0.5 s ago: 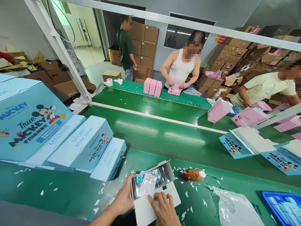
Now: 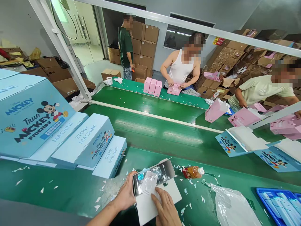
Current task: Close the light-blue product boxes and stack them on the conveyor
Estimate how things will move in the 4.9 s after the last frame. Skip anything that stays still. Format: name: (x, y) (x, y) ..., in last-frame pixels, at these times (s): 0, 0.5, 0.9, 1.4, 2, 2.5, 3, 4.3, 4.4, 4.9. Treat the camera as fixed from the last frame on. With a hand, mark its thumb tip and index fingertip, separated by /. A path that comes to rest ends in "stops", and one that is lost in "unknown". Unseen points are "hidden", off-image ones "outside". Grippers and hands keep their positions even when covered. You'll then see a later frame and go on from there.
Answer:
light-blue Mickey product box: (154, 187) (156, 188) (155, 186) (155, 185) (156, 185) (158, 186) (157, 180) (156, 193) (156, 193) (157, 191)
left hand: (142, 198)/(138, 173) (136, 206)/(136, 173) (141, 196)/(135, 173) (143, 194)/(134, 172) (142, 190)/(136, 172) (130, 205)/(135, 188) (142, 200)/(147, 194) (134, 195)/(145, 185) (133, 200)/(145, 184) (145, 200)/(146, 181)
right hand: (162, 214)/(151, 196) (154, 207)/(148, 190) (152, 196)/(151, 179) (153, 202)/(146, 189) (155, 201)/(148, 189) (182, 188)/(175, 172) (171, 190)/(169, 182) (175, 191)/(169, 187) (172, 199)/(168, 186) (167, 199)/(161, 192)

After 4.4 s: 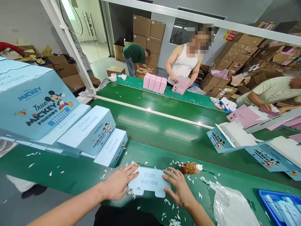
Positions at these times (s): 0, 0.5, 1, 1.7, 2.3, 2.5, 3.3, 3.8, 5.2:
light-blue Mickey product box: (150, 181) (149, 177) (153, 176) (149, 177) (147, 177) (147, 177) (144, 178) (146, 174) (144, 168)
left hand: (128, 187)/(141, 174) (140, 187)/(142, 172) (140, 183)/(142, 171) (137, 185)/(147, 175) (136, 184)/(147, 175) (136, 184)/(146, 175) (131, 185)/(146, 176) (135, 187)/(143, 174) (138, 189)/(140, 173)
right hand: (166, 190)/(163, 178) (161, 189)/(156, 182) (139, 182)/(140, 182) (163, 189)/(161, 172) (164, 190)/(157, 182) (165, 190)/(157, 183) (167, 194)/(156, 185) (172, 181)/(170, 170) (155, 168)/(153, 175)

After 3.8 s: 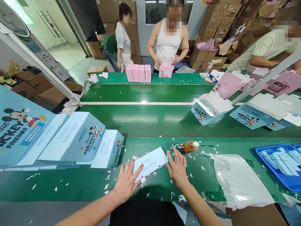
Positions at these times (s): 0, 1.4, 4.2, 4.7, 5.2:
light-blue Mickey product box: (150, 163) (146, 160) (91, 145) stops
light-blue Mickey product box: (209, 109) (209, 109) (189, 97) (160, 112) (146, 166)
right hand: (171, 164)/(167, 155) (153, 157)/(152, 164) (188, 111)/(187, 109) (171, 135)/(165, 133) (169, 189)/(168, 176)

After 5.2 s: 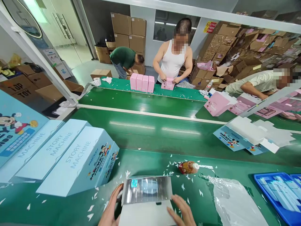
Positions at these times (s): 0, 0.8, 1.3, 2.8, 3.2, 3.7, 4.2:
light-blue Mickey product box: (147, 198) (147, 198) (148, 189) (154, 197) (153, 194) (150, 193) (150, 194)
left hand: (124, 209)/(121, 186) (129, 223)/(135, 209) (133, 185)/(129, 180) (137, 202)/(141, 184) (137, 203)/(141, 185) (135, 203)/(141, 185) (130, 202)/(144, 192)
right hand: (167, 224)/(167, 206) (160, 222)/(157, 213) (164, 184)/(172, 174) (138, 202)/(138, 202) (174, 174)/(168, 166) (162, 204)/(155, 196) (167, 206)/(154, 198)

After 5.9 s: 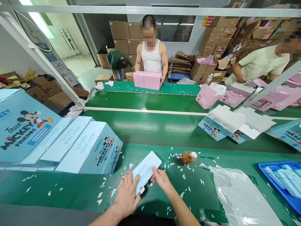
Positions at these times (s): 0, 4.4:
light-blue Mickey product box: (145, 171) (49, 123)
light-blue Mickey product box: (218, 124) (138, 171)
left hand: (136, 193)/(138, 177) (129, 185)/(125, 167)
right hand: (153, 166)/(152, 179) (152, 187)/(146, 182)

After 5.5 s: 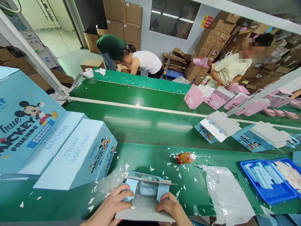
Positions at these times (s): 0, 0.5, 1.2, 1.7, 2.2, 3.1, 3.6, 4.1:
light-blue Mickey product box: (147, 193) (149, 187) (145, 197) (145, 201) (149, 201) (146, 200) stops
left hand: (126, 214)/(135, 211) (132, 180)/(127, 175) (124, 211)/(136, 186) outside/(136, 191) (133, 211)/(137, 189) (131, 212)/(142, 197) (129, 217)/(142, 198) (122, 211)/(142, 197)
right hand: (159, 217)/(156, 213) (166, 185)/(176, 176) (157, 215)/(158, 192) (160, 209)/(154, 196) (131, 215)/(131, 214) (165, 212)/(156, 203) stops

